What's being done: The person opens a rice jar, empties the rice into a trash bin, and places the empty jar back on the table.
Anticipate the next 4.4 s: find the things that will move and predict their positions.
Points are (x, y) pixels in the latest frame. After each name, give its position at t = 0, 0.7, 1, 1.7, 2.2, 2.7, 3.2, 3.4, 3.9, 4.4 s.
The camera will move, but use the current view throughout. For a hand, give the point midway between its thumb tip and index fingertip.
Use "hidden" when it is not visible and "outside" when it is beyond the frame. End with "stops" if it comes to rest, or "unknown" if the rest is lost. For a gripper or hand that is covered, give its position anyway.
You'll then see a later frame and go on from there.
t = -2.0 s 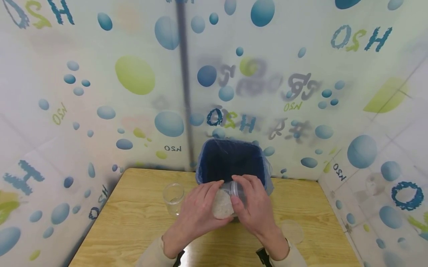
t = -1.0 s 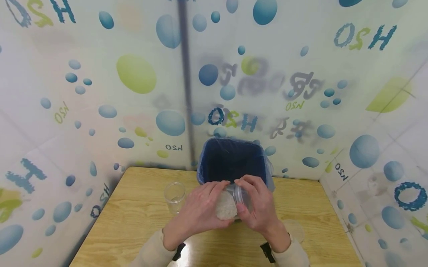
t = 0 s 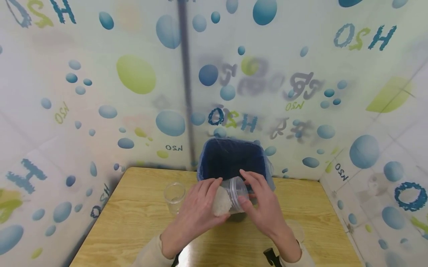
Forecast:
right hand: (235, 183) (230, 187) (232, 187) (232, 193) (232, 196) (232, 186) (228, 187) (229, 186) (232, 185) (232, 190)

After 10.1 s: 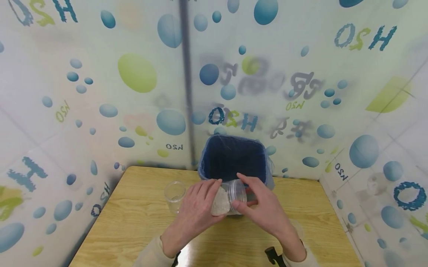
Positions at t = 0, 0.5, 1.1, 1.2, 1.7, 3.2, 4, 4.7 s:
clear plastic jar lid: (239, 196) (239, 197) (238, 198) (238, 198) (238, 195) (238, 193) (239, 195) (265, 193)
right hand: (230, 187) (230, 193) (230, 197) (230, 197) (232, 186) (231, 189) (230, 195) (259, 192)

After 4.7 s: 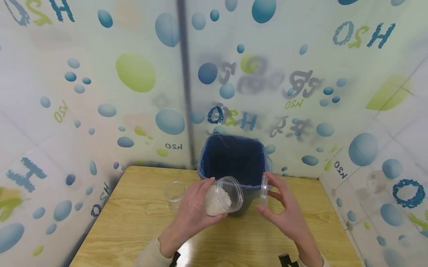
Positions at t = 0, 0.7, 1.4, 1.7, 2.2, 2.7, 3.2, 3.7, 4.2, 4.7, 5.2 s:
clear plastic rice jar: (220, 197) (215, 196) (210, 194) (208, 194) (206, 194) (206, 195) (205, 195) stops
clear plastic jar lid: (264, 191) (282, 200) (274, 213) (269, 217) (267, 222) (268, 224) stops
left hand: (217, 198) (210, 197) (206, 195) (204, 196) (202, 196) (202, 196) (201, 196) (201, 196) (200, 196) stops
right hand: (258, 191) (276, 197) (266, 208) (262, 213) (260, 220) (260, 224) (258, 226) (258, 227) (270, 205) (277, 182) (266, 174)

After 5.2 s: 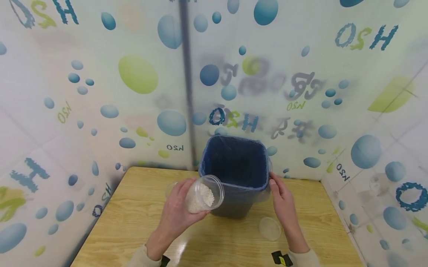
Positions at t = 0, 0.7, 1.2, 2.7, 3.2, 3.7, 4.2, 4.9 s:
clear plastic rice jar: (204, 196) (196, 188) (191, 179) (197, 158) (201, 157) (203, 158) (207, 158) (210, 158)
left hand: (199, 196) (189, 191) (185, 180) (190, 159) (195, 158) (197, 158) (200, 158) (202, 157)

